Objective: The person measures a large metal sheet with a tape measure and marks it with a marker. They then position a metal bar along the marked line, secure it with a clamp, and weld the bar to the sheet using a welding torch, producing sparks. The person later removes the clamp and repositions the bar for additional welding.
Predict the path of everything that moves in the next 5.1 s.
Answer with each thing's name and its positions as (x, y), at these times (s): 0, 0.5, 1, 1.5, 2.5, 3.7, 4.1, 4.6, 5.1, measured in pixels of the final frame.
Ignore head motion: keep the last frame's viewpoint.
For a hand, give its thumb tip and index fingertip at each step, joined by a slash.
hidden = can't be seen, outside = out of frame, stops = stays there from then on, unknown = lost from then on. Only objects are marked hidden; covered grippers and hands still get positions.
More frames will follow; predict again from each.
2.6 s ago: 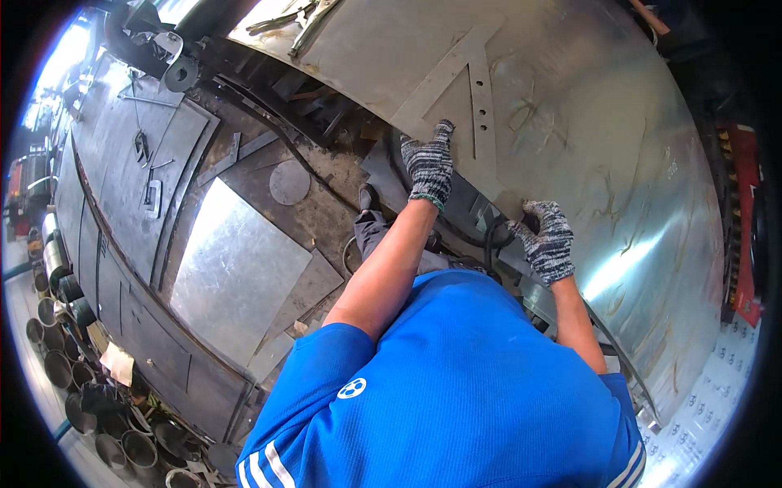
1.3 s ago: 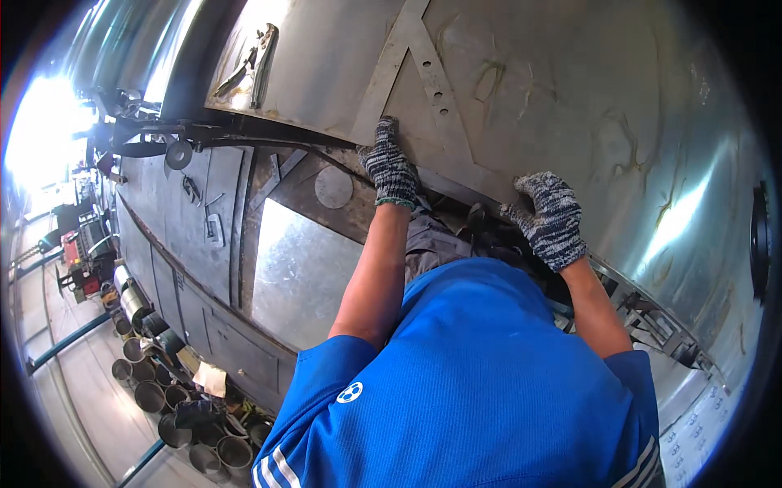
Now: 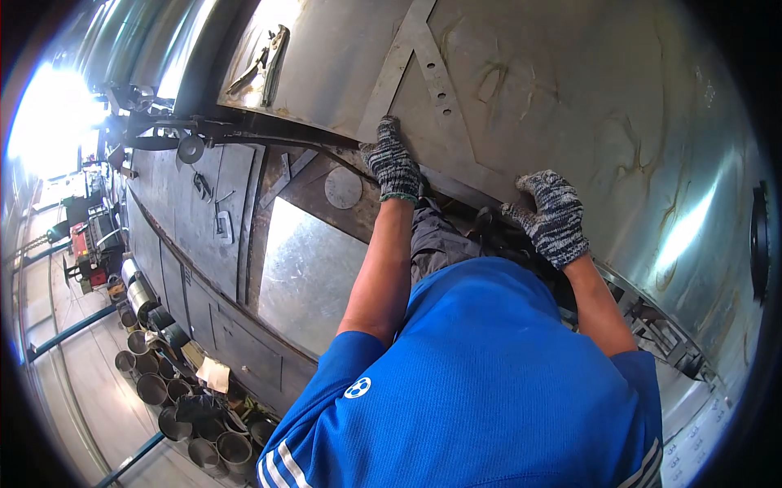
metal set square with holed diagonal brace: (440, 94) (436, 98) (421, 93) (428, 89) (434, 90) (447, 86) (453, 83) stops
long flat dark metal bar: hidden hidden hidden hidden (363, 16) (363, 16) (333, 38) (333, 5) (344, 24)
left hand: (383, 134)/(379, 119) (398, 145)/(379, 122) (393, 133)/(380, 123) (392, 133)/(374, 109) (391, 120)/(387, 115) (415, 134)/(427, 129) (344, 148)/(370, 149) (369, 136)/(376, 143) (374, 137)/(381, 140)
right hand: (510, 208)/(524, 185) (512, 214)/(522, 183) (514, 212)/(529, 176) (494, 199)/(508, 173) (498, 200)/(513, 177) (467, 174)/(467, 114) (476, 174)/(475, 115) stops

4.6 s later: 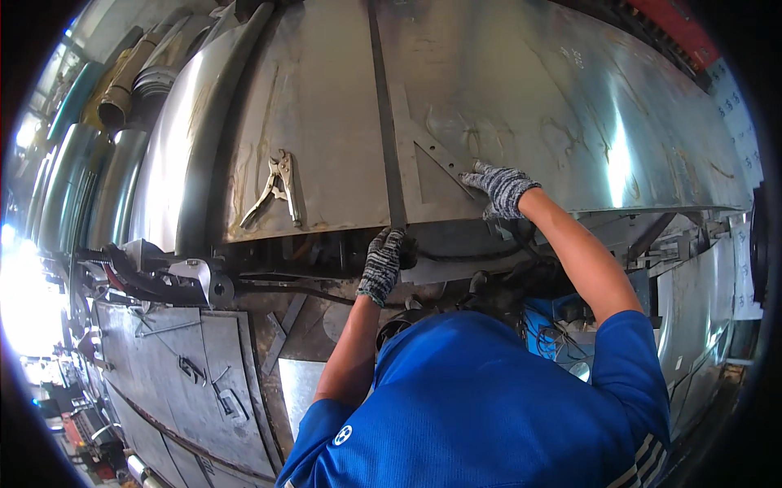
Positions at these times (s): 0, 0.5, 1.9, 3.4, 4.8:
long flat dark metal bar: (382, 104) (387, 121) (386, 84) (386, 121) (402, 127)
left hand: (399, 229)/(406, 233) (401, 229)/(406, 230) (400, 227)/(404, 229) (402, 227)/(406, 228) (323, 220)/(318, 215)
right hand: (491, 218)/(467, 175) (491, 217)/(467, 175) (487, 219)/(465, 175) (490, 214)/(466, 173) (390, 247)/(386, 253)

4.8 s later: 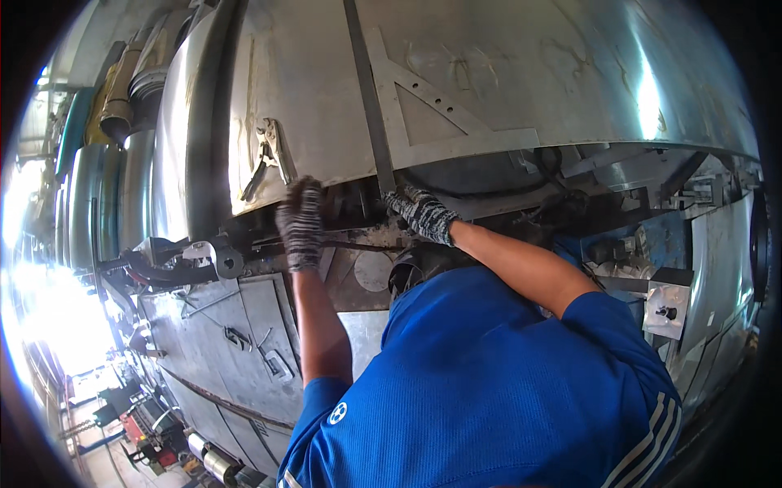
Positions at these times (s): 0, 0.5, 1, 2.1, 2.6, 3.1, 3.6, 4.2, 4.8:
long flat dark metal bar: (364, 73) (365, 71) (358, 55) (357, 50) (364, 66) (364, 65) (362, 63) (367, 62) (354, 46)
silver locking pliers: (266, 155) (276, 145) (294, 160) (324, 250) (348, 246) (349, 210) (345, 201) (351, 199) (355, 192)
left hand: (314, 180)/(310, 175) (273, 157)/(257, 153) (282, 180)/(286, 171) (327, 262)/(334, 259) (350, 254)/(358, 251) (354, 203)/(366, 208) (356, 191)/(368, 196) (364, 190)/(375, 191) (369, 190)/(377, 187)
right hand: (387, 196)/(387, 201) (399, 191)/(394, 200) (401, 185)/(394, 202) (401, 190)/(392, 204) (401, 191)/(395, 197) (399, 184)/(391, 193) (398, 186)/(390, 189) (393, 197)/(394, 183) (321, 212)/(329, 202)

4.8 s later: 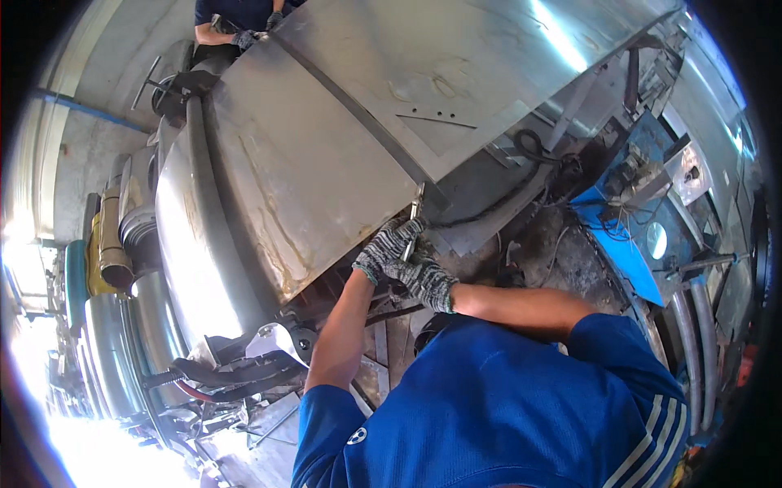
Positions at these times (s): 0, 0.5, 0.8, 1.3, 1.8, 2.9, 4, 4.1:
metal set square with holed diagonal brace: (436, 113) (436, 113) (439, 115) (535, 163) (610, 298) hidden hidden hidden
silver locking pliers: (414, 220) (406, 236) stops
black torch with red-banded hose: (232, 381) (232, 381) (232, 381) hidden hidden hidden (259, 450) (226, 476)
left hand: (417, 224)/(421, 220) (397, 294)/(404, 290) (407, 343)/(408, 340) (418, 333)/(417, 333) (419, 283)/(421, 285) (474, 294)/(472, 288) (257, 425)/(253, 421) (206, 440)/(202, 432)
right hand: (384, 262)/(385, 253) (473, 180)/(474, 149) (508, 133)/(500, 108) (564, 247)/(577, 227) (579, 335)/(591, 342) (589, 303)/(587, 285) (515, 241)/(524, 249) (528, 240)/(537, 249)

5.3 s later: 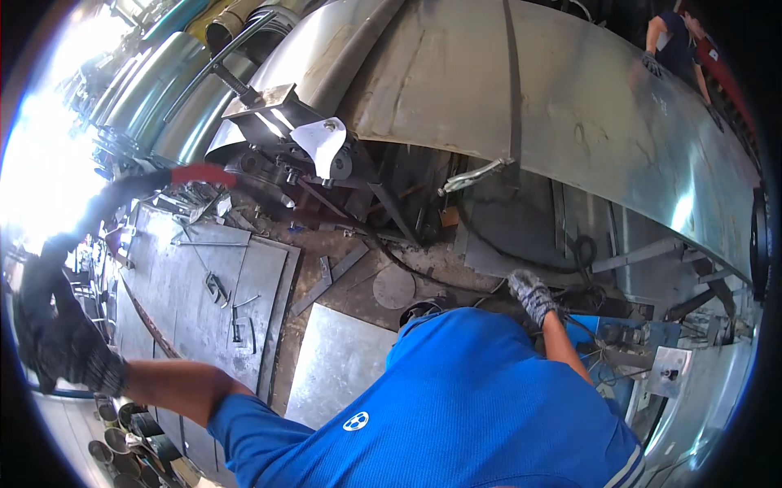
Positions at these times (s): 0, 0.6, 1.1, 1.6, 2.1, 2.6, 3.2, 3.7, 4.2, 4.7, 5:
black torch with red-banded hose: (43, 305) (444, 197) (577, 198) (600, 210) (632, 215) (659, 221) (743, 160) hidden hidden outside outside
left hand: (47, 261)/(22, 289) (467, 278)/(485, 263) (537, 317)/(541, 289) (545, 298)/(544, 269) (590, 304)/(588, 274) (604, 292)/(604, 270) (594, 279)/(598, 249) (583, 226)/(576, 219) (543, 48)/(544, 55) (519, 40)/(510, 33) (529, 55)/(516, 41)
right hand: (518, 279)/(509, 278) (467, 334)/(463, 256) (569, 251)/(569, 225) (619, 219)/(584, 222) (657, 218)/(618, 207) (686, 237)/(641, 210) unknown

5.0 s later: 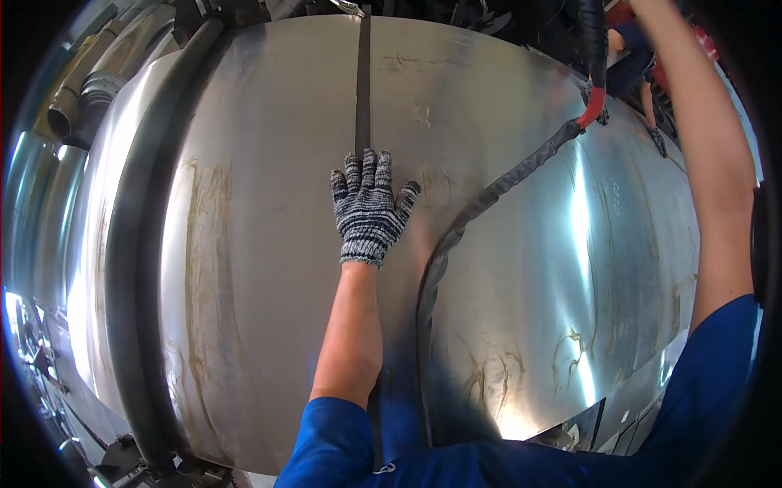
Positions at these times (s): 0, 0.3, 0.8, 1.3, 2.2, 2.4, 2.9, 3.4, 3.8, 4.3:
black torch with red-banded hose: (593, 24) (558, 33) (491, 8) outside (399, 18) (393, 21) (396, 22) (391, 21) (399, 22) (397, 26)
right hand: (646, 116)/(644, 131) (624, 85)/(623, 99) outside outside outside/(380, 10) (369, 2)/(378, 11) (369, 3)/(380, 10) (366, 2)/(372, 9) outside/(383, 14) outside/(382, 12)

